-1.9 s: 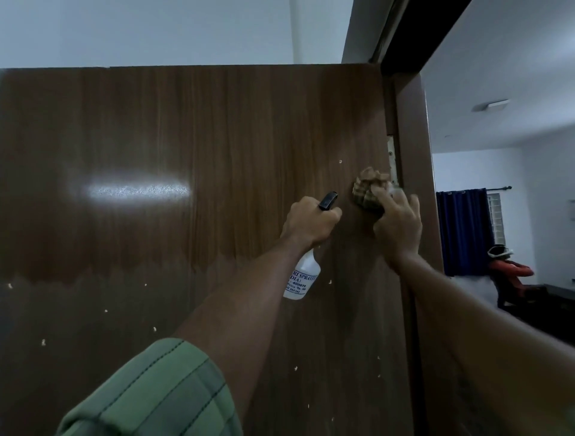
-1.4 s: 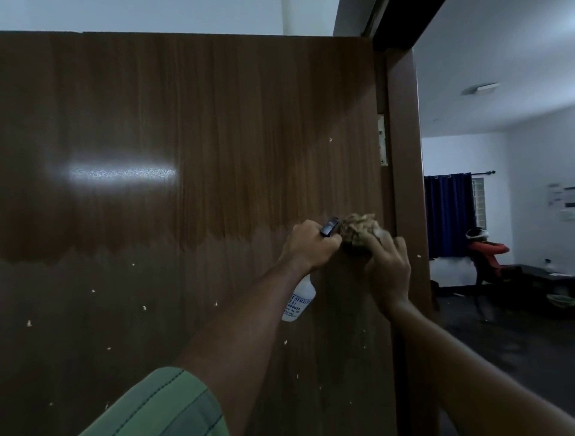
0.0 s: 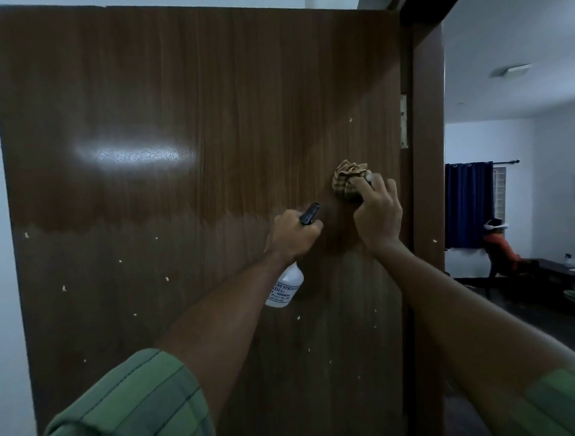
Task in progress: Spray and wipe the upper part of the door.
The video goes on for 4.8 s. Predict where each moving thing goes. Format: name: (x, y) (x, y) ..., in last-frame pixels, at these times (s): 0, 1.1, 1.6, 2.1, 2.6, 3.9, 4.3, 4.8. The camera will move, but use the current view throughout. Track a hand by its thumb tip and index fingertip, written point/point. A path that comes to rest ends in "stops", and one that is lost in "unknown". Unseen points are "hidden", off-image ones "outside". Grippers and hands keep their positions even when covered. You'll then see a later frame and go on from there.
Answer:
white spray bottle with black nozzle: (291, 269) (246, 275) (222, 284) (199, 288) (166, 293) (83, 309) (56, 320) (43, 328)
brown checked cloth: (351, 181) (284, 255) (263, 255) (250, 217) (233, 199) (174, 194) (142, 211) (111, 199)
left hand: (317, 224)/(311, 236) (274, 227)/(268, 241) (252, 233)/(243, 248) (227, 237)/(217, 251) (196, 242)/(185, 257) (126, 259)/(116, 271) (107, 268)/(95, 280) (90, 272)/(80, 286)
right hand: (372, 195)/(358, 182) (297, 259)/(286, 252) (279, 257)/(266, 249) (272, 224)/(255, 215) (253, 212)/(239, 198) (199, 214)/(181, 198) (168, 227)/(149, 214) (134, 218)/(120, 199)

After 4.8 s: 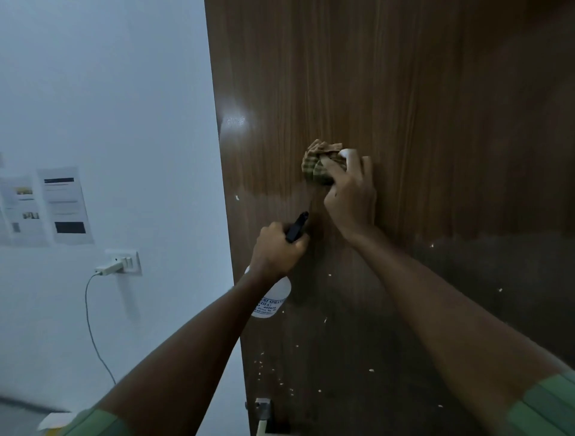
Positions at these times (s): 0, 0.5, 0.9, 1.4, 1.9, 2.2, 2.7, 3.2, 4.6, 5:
white spray bottle with black nozzle: (278, 282) (268, 288) (247, 283) (225, 278) (216, 277) (210, 277) (209, 283) (223, 305) (216, 336) (231, 330)
brown checked cloth: (323, 162) (300, 170) (276, 210) (262, 184) (244, 181) (235, 199) (229, 187) (241, 217) (249, 264) (269, 240)
left hand: (307, 234)/(298, 246) (289, 241)/(281, 257) (263, 230)/(258, 249) (244, 228)/(243, 246) (234, 231)/(225, 248) (224, 229)/(215, 248) (219, 234)/(217, 250) (232, 252)/(232, 270) (233, 278)/(231, 299) (247, 274)/(246, 292)
right hand: (347, 182)/(329, 162) (325, 184)/(307, 168) (298, 215)/(283, 207) (285, 195)/(271, 181) (270, 195)/(252, 180) (259, 210)/(242, 198) (251, 198)/(234, 184) (266, 225)/(247, 213) (270, 271)/(252, 265) (294, 252)/(275, 242)

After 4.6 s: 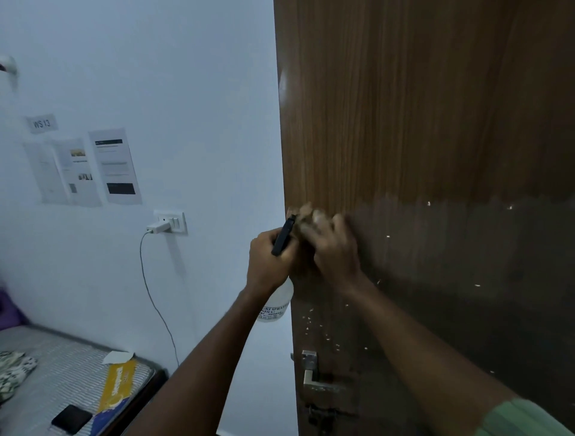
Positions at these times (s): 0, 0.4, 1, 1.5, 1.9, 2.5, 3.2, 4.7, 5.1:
white spray bottle with black nozzle: (279, 288) (294, 283) (320, 284) (345, 284) (363, 284) (390, 276) (431, 272) (502, 273) (529, 269)
brown checked cloth: (305, 222) (327, 198) (343, 257) (371, 242) (388, 245) (436, 186) (460, 236) (560, 183) outside
left hand: (294, 234)/(293, 254) (308, 231)/(309, 248) (334, 230)/(338, 244) (360, 231)/(360, 245) (384, 231)/(376, 247) (415, 226)/(408, 241) (449, 217)/(438, 234) (513, 222)/(522, 236) (541, 216)/(550, 231)
right hand: (328, 230)/(309, 223) (354, 211)/(334, 200) (351, 264)/(342, 254) (384, 243)/(373, 232) (401, 240)/(394, 239) (468, 193)/(446, 180) (477, 238)/(466, 228) outside/(573, 179) outside

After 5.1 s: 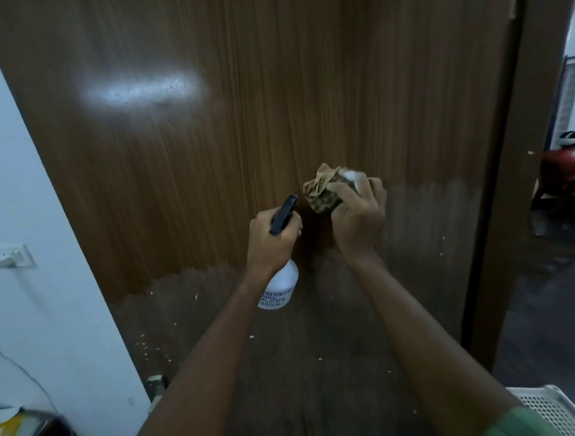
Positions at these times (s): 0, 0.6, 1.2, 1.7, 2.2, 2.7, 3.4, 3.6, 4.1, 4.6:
white spray bottle with black nozzle: (283, 270) (317, 270) (337, 261) (362, 253) (381, 253) (404, 246) (415, 267) (416, 282) (401, 327) (408, 327)
brown checked cloth: (327, 188) (356, 225) (380, 236) (397, 217) (424, 196) (456, 182) (456, 253) (457, 214) (462, 214) (445, 292)
left hand: (294, 218)/(298, 232) (326, 221)/(329, 236) (348, 209)/(353, 223) (372, 201)/(375, 216) (393, 201)/(395, 216) (419, 193)/(424, 209) (430, 216)/(434, 230) (427, 232)/(432, 247) (429, 284)/(420, 298) (423, 278)/(419, 296)
right hand: (350, 187)/(336, 183) (372, 227)/(363, 225) (387, 229)/(387, 228) (414, 211)/(404, 211) (448, 189)/(432, 193) (486, 180)/(468, 179) (478, 256)/(467, 253) (482, 223)/(470, 218) (494, 223)/(478, 213) (456, 291)/(452, 287)

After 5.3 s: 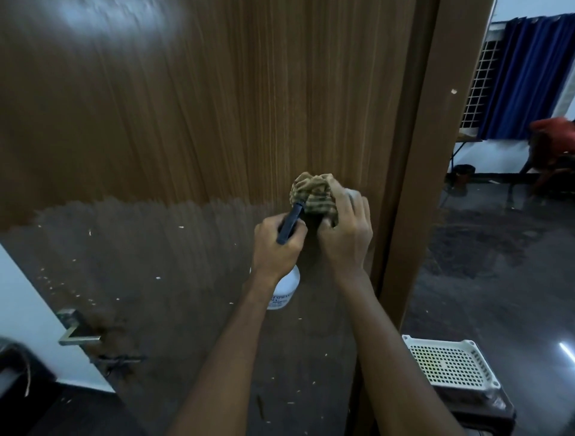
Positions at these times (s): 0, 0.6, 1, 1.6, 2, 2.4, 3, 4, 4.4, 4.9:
white spray bottle with black nozzle: (284, 273) (246, 280) (227, 285) (196, 281) (171, 280) (150, 283) (115, 284) (78, 292) (42, 284) (27, 280)
brown checked cloth: (314, 194) (286, 248) (270, 236) (244, 237) (222, 248) (204, 251) (173, 205) (124, 196) (101, 199) (82, 193)
left hand: (298, 221)/(291, 241) (262, 231)/(255, 248) (243, 235)/(234, 254) (212, 232)/(203, 252) (189, 232)/(179, 253) (170, 235)/(157, 255) (134, 233)/(131, 252) (95, 242)/(88, 261) (61, 232)/(63, 251) (44, 230)/(50, 247)
right hand: (337, 210)/(332, 183) (304, 247)/(295, 238) (289, 239)/(280, 227) (263, 243)/(251, 228) (242, 254)/(229, 240) (223, 253)/(210, 242) (198, 218)/(185, 198) (150, 211)/(133, 189) (130, 216)/(114, 192) (110, 210)/(92, 183)

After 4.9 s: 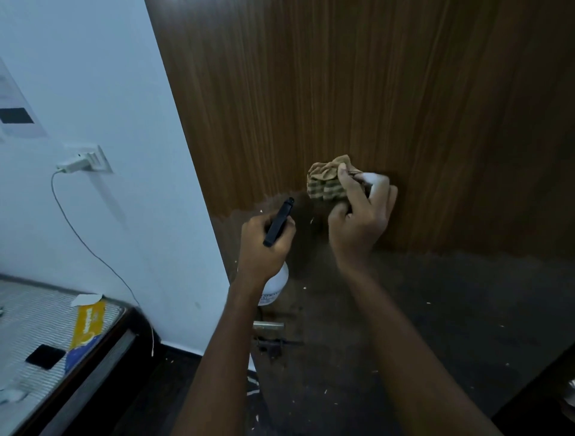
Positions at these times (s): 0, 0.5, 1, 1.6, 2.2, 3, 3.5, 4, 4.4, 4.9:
white spray bottle with black nozzle: (273, 270) (255, 272) (234, 284) (209, 279) (187, 287) (166, 289) (170, 285) (181, 315) (186, 314) (194, 310)
brown checked cloth: (331, 179) (303, 194) (278, 205) (259, 246) (235, 206) (210, 220) (227, 228) (218, 229) (228, 268) (236, 262)
left hand: (287, 218)/(286, 236) (273, 224)/(272, 240) (255, 239)/(251, 254) (231, 235)/(232, 243) (211, 242)/(205, 256) (183, 246)/(182, 261) (187, 243)/(189, 257) (218, 297)/(208, 306) (205, 274)/(202, 288) (211, 272)/(212, 285)
right hand: (360, 199)/(349, 168) (333, 212)/(320, 186) (306, 218)/(292, 195) (268, 244)/(265, 237) (260, 224)/(248, 197) (233, 225)/(219, 206) (249, 233)/(238, 218) (244, 230)/(233, 216) (237, 267)/(235, 261) (252, 265)/(247, 253)

